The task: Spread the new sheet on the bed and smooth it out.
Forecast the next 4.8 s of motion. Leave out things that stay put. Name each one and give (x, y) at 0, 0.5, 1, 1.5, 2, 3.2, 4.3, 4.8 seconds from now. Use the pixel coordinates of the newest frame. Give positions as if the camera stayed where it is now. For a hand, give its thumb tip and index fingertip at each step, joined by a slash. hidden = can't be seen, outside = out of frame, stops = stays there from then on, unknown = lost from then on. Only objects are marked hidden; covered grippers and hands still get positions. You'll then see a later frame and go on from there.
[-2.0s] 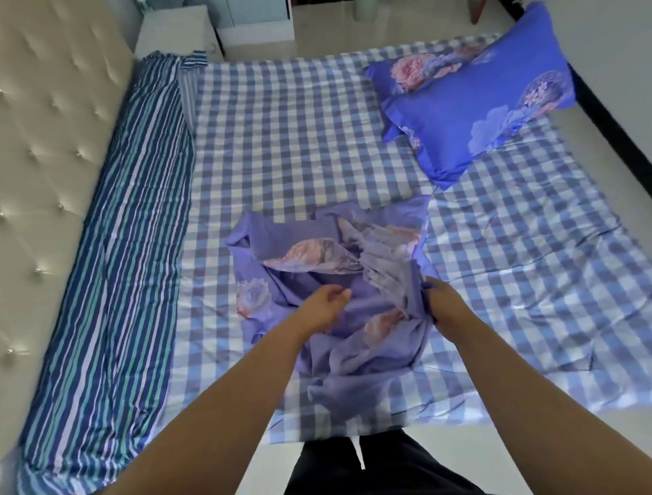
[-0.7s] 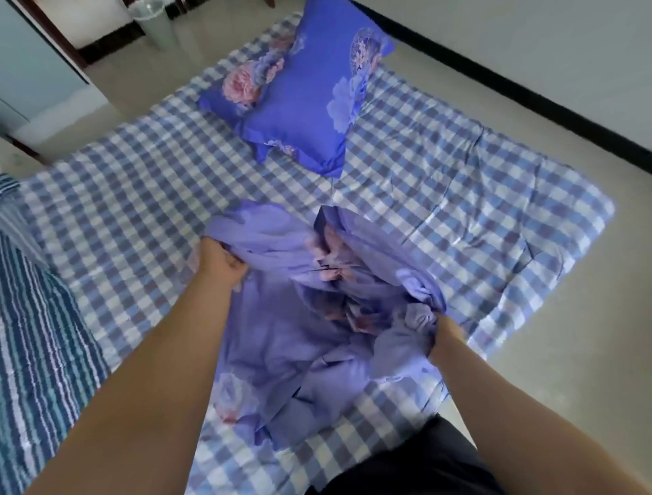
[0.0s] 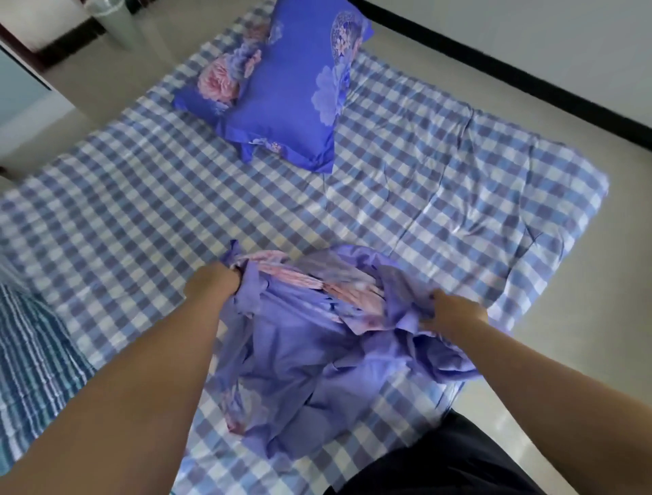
purple floral bed sheet: (321, 342) (292, 295) (167, 159) (257, 253) (272, 259) (298, 308) (320, 412) (356, 489)
left hand: (238, 266)/(221, 280) (183, 207)/(169, 212) (270, 166)/(266, 177) (352, 285)/(336, 293) (334, 263)/(334, 279) (301, 392)/(319, 389) outside outside
right hand: (421, 319)/(437, 293) (395, 289)/(393, 296) (340, 238)/(334, 238) (372, 244)/(344, 272) (354, 321)/(345, 312) (340, 342)/(334, 363) (390, 490)/(378, 480) unknown

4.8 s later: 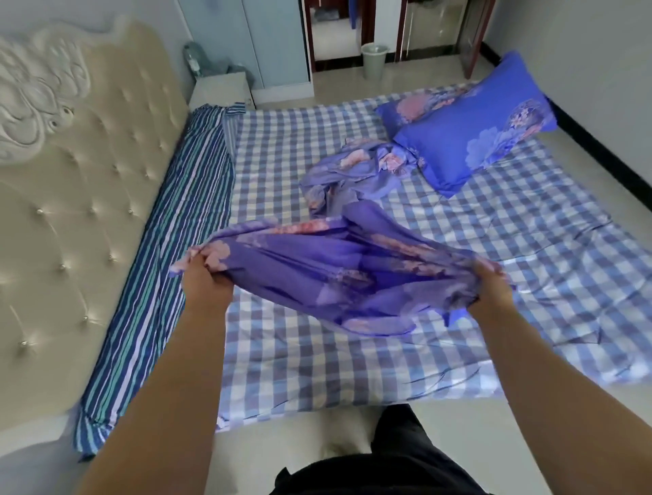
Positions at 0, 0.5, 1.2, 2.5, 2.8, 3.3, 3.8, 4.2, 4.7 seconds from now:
purple floral bed sheet: (351, 255) (359, 263) (363, 258) (353, 186) (353, 180) (332, 191) (305, 254) (208, 291) (174, 314)
left hand: (206, 250)/(210, 242) (347, 331)/(353, 330) (314, 263)/(319, 267) (217, 156)/(232, 161) (203, 129)/(222, 142) (162, 195)/(180, 196) (169, 241)/(175, 250) (80, 349)/(65, 361) (33, 414)/(26, 433)

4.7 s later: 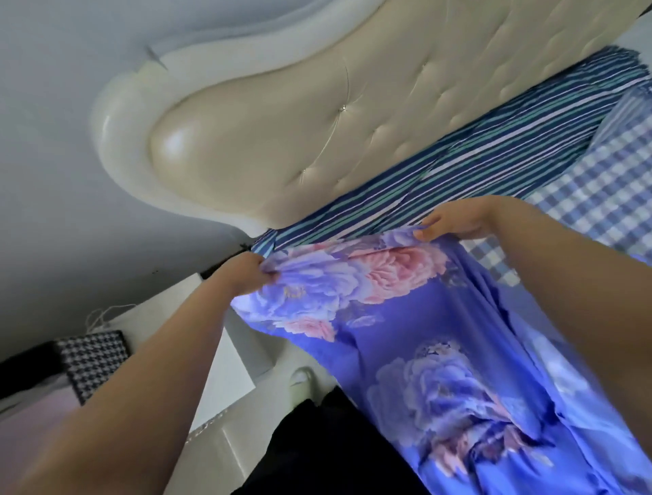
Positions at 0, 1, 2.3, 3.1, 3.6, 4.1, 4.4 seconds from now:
purple floral bed sheet: (448, 367) (425, 333) (370, 304) (364, 294) (380, 317) (399, 328) (401, 342)
left hand: (278, 276)/(263, 281) (252, 286)/(243, 298) (244, 276)/(231, 259) (261, 252)/(248, 243) (288, 315)/(300, 324) (288, 352)/(295, 359) (273, 361)/(283, 367)
right hand: (411, 247)/(418, 252) (431, 186)/(434, 186) (339, 229)/(349, 211) (328, 208)/(345, 196) (346, 263)/(344, 258) (362, 408)/(368, 403) (344, 424)/(348, 425)

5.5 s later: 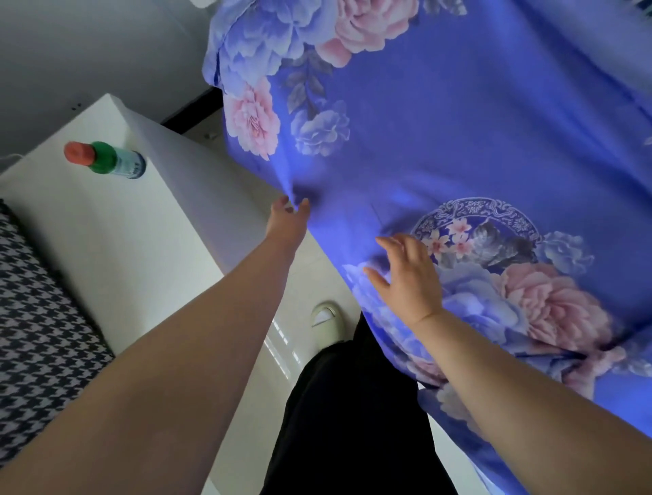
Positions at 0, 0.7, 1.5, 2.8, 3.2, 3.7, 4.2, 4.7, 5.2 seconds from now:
purple floral bed sheet: (479, 214) (498, 179) (502, 199) (528, 154) (495, 167) (493, 178) (523, 185) (523, 185) (509, 186)
left hand: (309, 199)/(287, 199) (384, 82)/(375, 39) (381, 98)/(370, 30) outside outside outside outside (476, 151)/(491, 112) (505, 342)/(500, 311)
right hand: (368, 269)/(380, 244) (474, 66)/(480, 40) (644, 74)/(634, 81) outside outside outside (478, 21)/outside (541, 161)/(559, 129) (588, 339)/(588, 319)

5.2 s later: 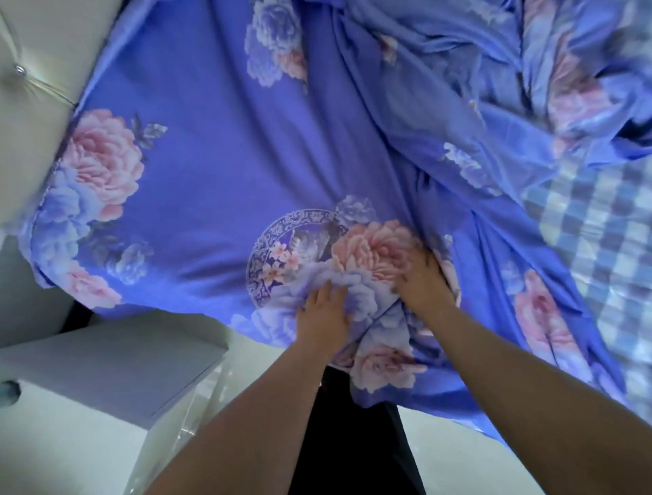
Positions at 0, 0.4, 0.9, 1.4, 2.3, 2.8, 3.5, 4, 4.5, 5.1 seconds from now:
purple floral bed sheet: (346, 184) (349, 191) (347, 206) (360, 226) (405, 246) (429, 276) (490, 332) (551, 373) (586, 402) (620, 430)
left hand: (349, 314)/(343, 292) (395, 408)/(389, 375) (470, 427)/(461, 377) (549, 435)/(532, 413) outside outside outside outside outside outside
right hand: (401, 268)/(408, 250) (464, 360)/(465, 351) (583, 365)/(616, 352) outside outside outside outside outside outside outside

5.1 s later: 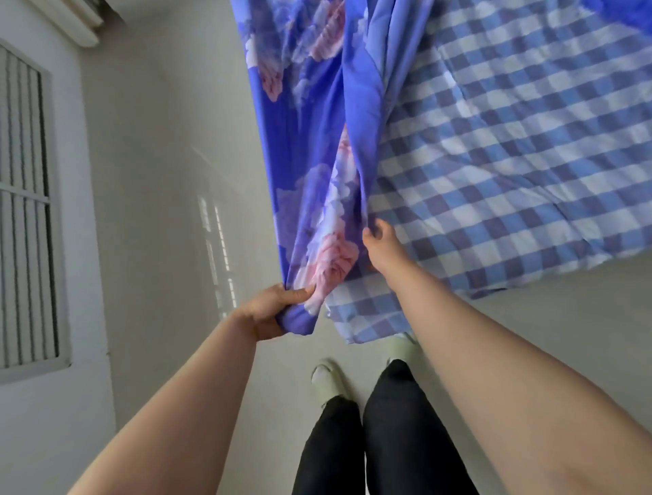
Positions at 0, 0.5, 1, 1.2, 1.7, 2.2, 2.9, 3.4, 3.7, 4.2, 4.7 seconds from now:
purple floral bed sheet: (321, 133) (350, 108) (381, 86) (380, 94) (438, 106) (439, 149) (425, 193) (429, 171) (433, 141) (457, 119) (526, 65)
left hand: (324, 303)/(323, 300) (287, 249)/(283, 256) (413, 223)/(404, 231) (436, 247)/(413, 247) (419, 281)/(419, 284) (366, 323)/(372, 309) (360, 402)/(348, 391) (442, 295)/(431, 260) (470, 274)/(447, 246) (470, 263)/(449, 253) (600, 112)/(588, 119)
right hand: (362, 226)/(370, 225) (350, 245)/(358, 256) (412, 153)/(409, 165) (401, 136)/(407, 137) (553, 139)/(510, 150) (562, 251)/(549, 262) (542, 302)/(546, 310) (521, 202)/(526, 210) (563, 183)/(570, 191) (642, 180)/(625, 195) outside/(647, 172)

